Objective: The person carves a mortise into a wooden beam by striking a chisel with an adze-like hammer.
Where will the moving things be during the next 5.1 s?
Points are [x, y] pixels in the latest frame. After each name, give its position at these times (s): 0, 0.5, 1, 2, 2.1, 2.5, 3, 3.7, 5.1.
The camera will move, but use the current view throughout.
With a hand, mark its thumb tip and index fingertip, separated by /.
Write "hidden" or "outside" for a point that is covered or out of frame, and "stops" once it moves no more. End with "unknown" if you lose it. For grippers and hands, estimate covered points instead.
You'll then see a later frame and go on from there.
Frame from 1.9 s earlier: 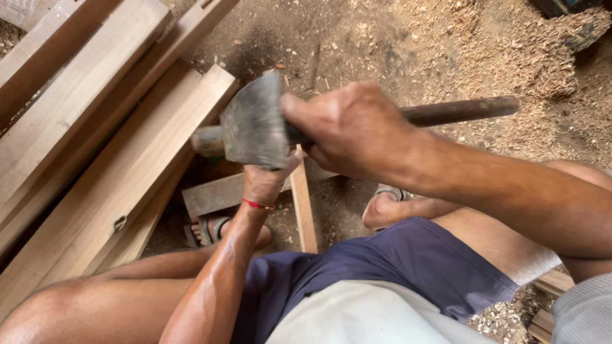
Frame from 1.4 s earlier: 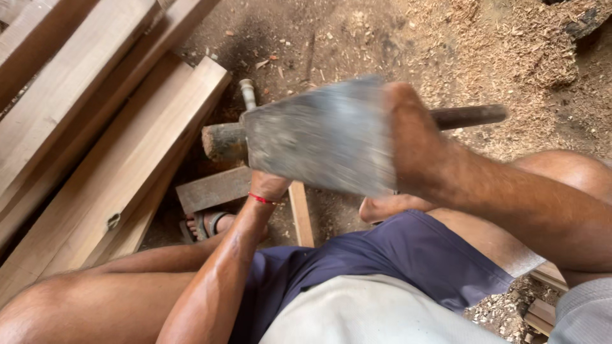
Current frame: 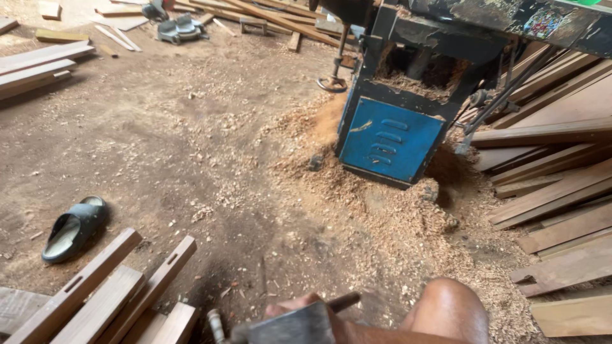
adze-like hammer with wooden handle: [292, 327] [283, 310] [250, 295] [320, 308] [324, 306] [344, 284] [366, 257] [356, 263] [321, 271]
green-handled chisel: hidden hidden hidden [236, 296] [231, 281] [263, 273] [282, 289] [284, 290] [282, 299]
left hand: [243, 336]/[243, 322] [252, 306]/[254, 295] [254, 318]/[253, 309] [262, 292]/[249, 297] [250, 271]/[240, 276] [278, 277]/[271, 265] [290, 301]/[288, 284] [293, 302]/[291, 285] [291, 311]/[290, 303]
right hand: [283, 319]/[273, 310] [280, 309]/[268, 301] [266, 304]/[265, 303] [276, 325]/[284, 326] [276, 320]/[284, 320] [304, 293]/[311, 299] [328, 263]/[335, 271] [317, 277]/[325, 284] [311, 294]/[307, 280]

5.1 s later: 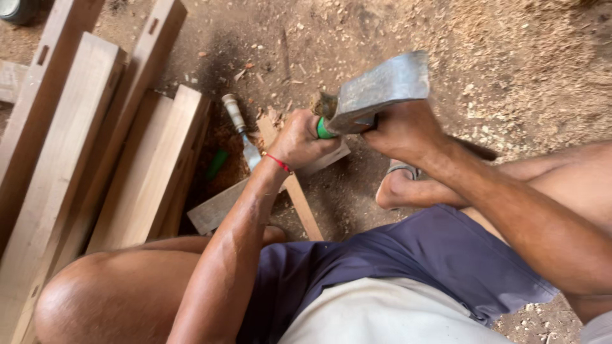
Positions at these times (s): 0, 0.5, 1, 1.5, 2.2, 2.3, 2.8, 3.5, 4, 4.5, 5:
adze-like hammer with wooden handle: [382, 93] [355, 107] [365, 90] [367, 90] [315, 122] [329, 118] [381, 148] [372, 150] [370, 143] [383, 129] [369, 111]
green-handled chisel: [323, 128] [293, 142] [297, 142] [296, 149] [286, 159] [286, 156] [262, 115] [273, 123] [258, 59] [238, 119] [294, 177]
left hand: [336, 142]/[333, 132] [316, 151]/[317, 129] [310, 159]/[307, 141] [307, 169]/[308, 152] [309, 165]/[305, 132] [306, 166]/[303, 137] [288, 115]/[271, 104] [302, 115]/[289, 122] [301, 70]/[279, 57] [266, 134]/[246, 102] [315, 195]/[311, 184]
right hand: [364, 125]/[360, 105] [341, 142]/[334, 113] [340, 130]/[333, 113] [334, 135]/[327, 128] [328, 136]/[329, 135] [325, 142]/[328, 139] [315, 170]/[328, 163] [321, 192]/[332, 185] [321, 186]/[330, 178] [334, 173]/[337, 160] [326, 158]/[330, 151]

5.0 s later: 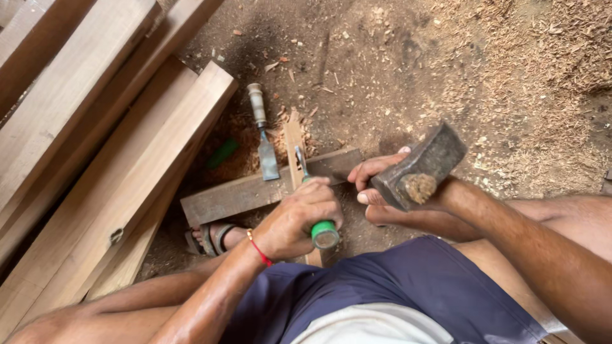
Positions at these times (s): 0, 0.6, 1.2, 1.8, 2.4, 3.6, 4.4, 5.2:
adze-like hammer with wooden handle: [421, 169] [421, 180] [419, 183] [418, 185] [418, 185] [427, 249] [367, 249] [378, 208]
green-handled chisel: [318, 212] [324, 218] [321, 219] [321, 217] [326, 215] [319, 219] [316, 212] [312, 187]
left hand: [335, 236]/[336, 227] [340, 240]/[345, 227] [334, 239]/[340, 230] [339, 239]/[344, 228] [342, 229]/[346, 218] [337, 238]/[335, 224] [345, 231]/[331, 213] [331, 213]/[339, 186]
right hand: [362, 207]/[363, 194] [360, 211]/[361, 201] [359, 210]/[358, 200] [359, 212]/[357, 201] [360, 215]/[352, 198] [366, 201]/[380, 196] [373, 223]/[374, 213] [364, 231]/[360, 187]

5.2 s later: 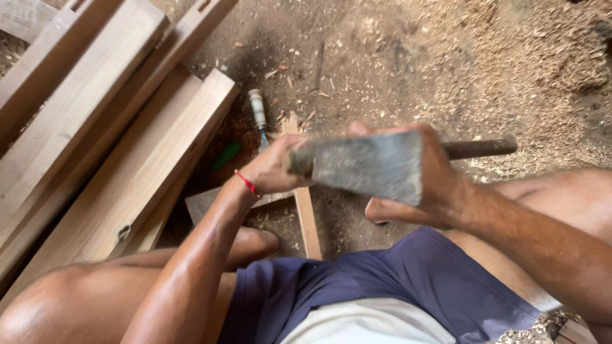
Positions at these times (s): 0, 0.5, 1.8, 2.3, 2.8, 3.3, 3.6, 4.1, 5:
adze-like hammer with wooden handle: [368, 164] [411, 110] [356, 150] [403, 154] [484, 168] [551, 164] [365, 153] [363, 137] [390, 167]
green-handled chisel: [308, 160] [307, 149] hidden [312, 142] [310, 140] [312, 137] [307, 161] [314, 156] [306, 142]
left hand: [325, 184]/[333, 159] [312, 172]/[317, 161] [322, 165]/[330, 147] [321, 167]/[335, 143] [314, 168]/[331, 139] [314, 162]/[321, 149] [317, 177]/[330, 144] [315, 175]/[306, 163] [316, 163]/[322, 135]
right hand: [355, 187]/[352, 145] [376, 137]/[368, 128] [360, 156]/[363, 148] [363, 155]/[367, 150] [372, 141]/[375, 143] [383, 148]/[382, 145] [375, 148]/[378, 145] [361, 158]/[356, 151] [369, 163]/[362, 152]

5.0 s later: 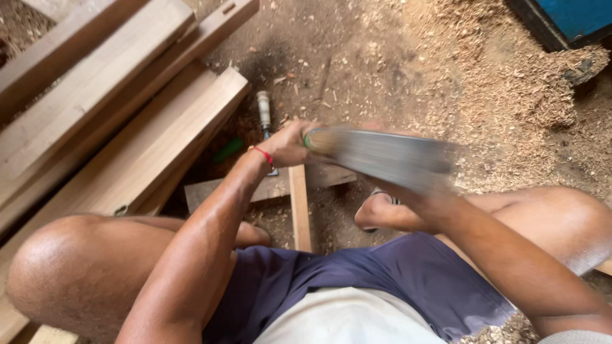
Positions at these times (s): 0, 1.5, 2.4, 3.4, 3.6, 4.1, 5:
adze-like hammer with wooden handle: [382, 158] [400, 147] [393, 122] [381, 121] [380, 122] [257, 142] [287, 140]
green-handled chisel: [308, 140] [306, 139] [250, 140] [252, 147] [252, 150] hidden hidden
left hand: [315, 160]/[322, 135] [331, 135]/[316, 133] [262, 147]/[242, 132] [261, 157]/[247, 143] [264, 159]/[248, 147] [267, 162]/[255, 136] [290, 146]/[267, 118]
right hand: [364, 155]/[359, 144] [349, 142]/[355, 146] [342, 126]/[350, 131] [332, 133]/[340, 137] [330, 137]/[337, 140] [274, 134]/[274, 125] [317, 149]/[307, 134]

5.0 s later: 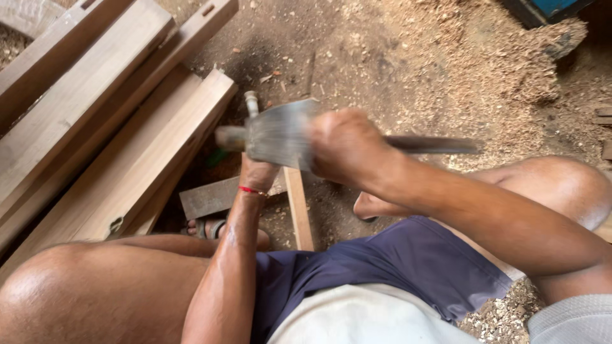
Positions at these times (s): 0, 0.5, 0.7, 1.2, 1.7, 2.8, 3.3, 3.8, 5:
adze-like hammer with wooden handle: [287, 134] [298, 143] [340, 157] [362, 175] [348, 163] [531, 128] [545, 117] [539, 128] [452, 125]
green-handled chisel: hidden hidden hidden hidden hidden [296, 24] [362, 123] [364, 126] [355, 123]
left hand: [289, 141]/[263, 115] [301, 145]/[294, 128] [300, 148]/[289, 126] [298, 143]/[297, 132] [296, 142]/[295, 135] [329, 42]/[319, 40] [367, 145]/[373, 117] [366, 146]/[376, 119] [353, 144]/[366, 116]
right hand: [318, 140]/[306, 126] [323, 148]/[324, 133] [340, 183]/[339, 151] [325, 146]/[332, 135] [328, 174]/[331, 149] [417, 150]/[443, 108] [487, 101]/[498, 103] [469, 109]/[481, 105] [398, 130]/[403, 120]

